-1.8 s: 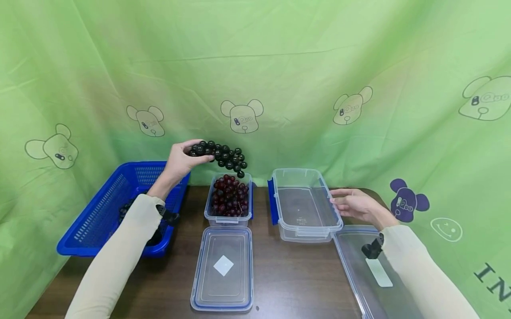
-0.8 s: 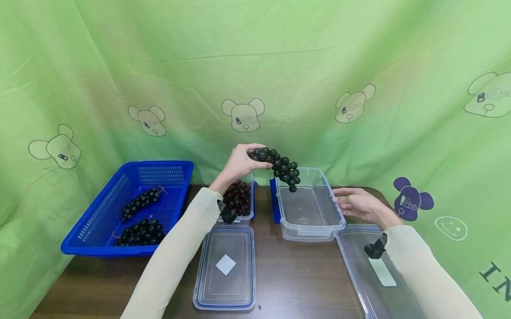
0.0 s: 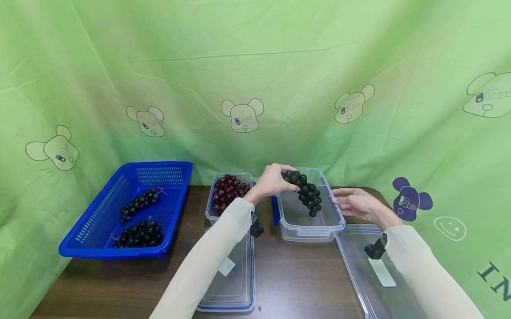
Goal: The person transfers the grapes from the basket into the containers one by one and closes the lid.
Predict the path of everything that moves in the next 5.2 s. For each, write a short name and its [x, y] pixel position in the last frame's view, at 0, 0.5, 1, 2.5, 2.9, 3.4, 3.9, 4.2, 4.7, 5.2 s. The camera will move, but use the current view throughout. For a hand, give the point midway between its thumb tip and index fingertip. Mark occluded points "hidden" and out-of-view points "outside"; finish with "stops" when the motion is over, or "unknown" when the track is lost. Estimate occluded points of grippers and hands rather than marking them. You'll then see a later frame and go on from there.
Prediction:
bunch of black grapes: [307, 191] [314, 203] [319, 207] [316, 203] [315, 206] [316, 207] [318, 209] [318, 209] [315, 209] [313, 208]
left hand: [312, 180] [324, 193] [331, 199] [325, 194] [328, 201] [327, 202] [333, 208] [332, 207] [326, 206] [315, 181]

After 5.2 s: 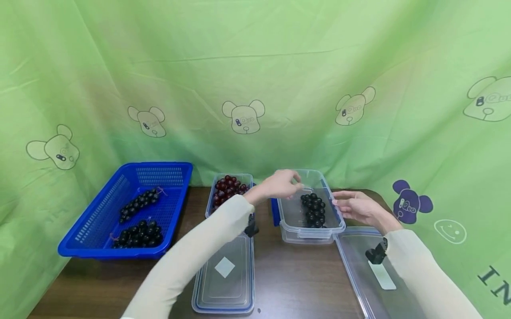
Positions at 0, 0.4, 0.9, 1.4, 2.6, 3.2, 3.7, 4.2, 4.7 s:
left hand: [316, 183] [270, 168] [194, 170] [168, 183] [157, 198] [157, 201] [159, 201] stops

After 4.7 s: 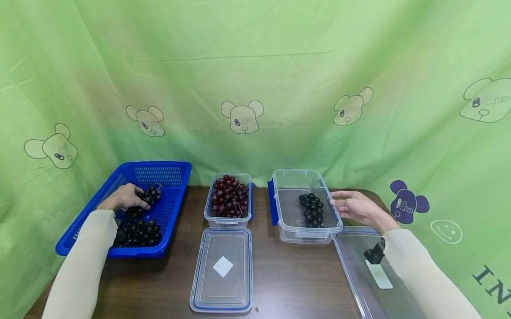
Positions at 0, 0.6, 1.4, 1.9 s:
bunch of black grapes: [142, 200] [146, 190] [173, 170] [209, 164]
left hand: [160, 199] [161, 184] [187, 164] [224, 156]

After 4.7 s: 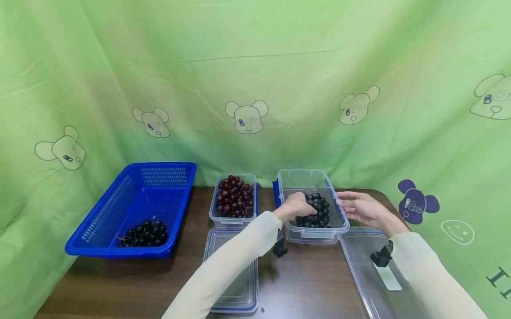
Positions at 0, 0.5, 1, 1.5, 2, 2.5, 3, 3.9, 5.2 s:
left hand: [325, 210] [320, 211] [317, 202] [292, 185] [251, 194] [202, 200] [180, 215] [169, 233] [169, 233]

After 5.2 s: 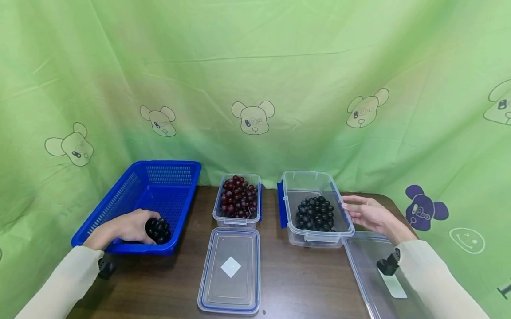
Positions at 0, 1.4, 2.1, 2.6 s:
bunch of black grapes: [155, 230] [151, 197] [166, 179] [191, 164]
left hand: [172, 232] [162, 188] [176, 168] [201, 152]

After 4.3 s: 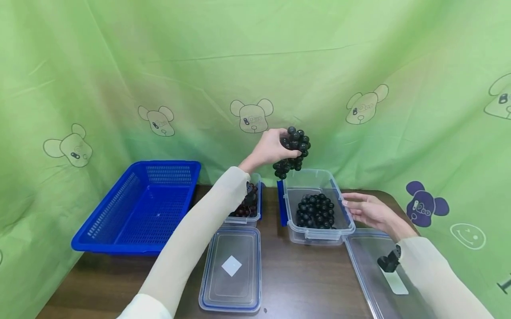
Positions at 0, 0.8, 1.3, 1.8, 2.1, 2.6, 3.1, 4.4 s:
bunch of black grapes: [292, 152] [303, 163] [309, 167] [310, 175] [313, 179] [317, 182] [318, 186] [311, 186]
left hand: [309, 143] [319, 154] [325, 161] [324, 171] [326, 176] [330, 179] [329, 183] [300, 165]

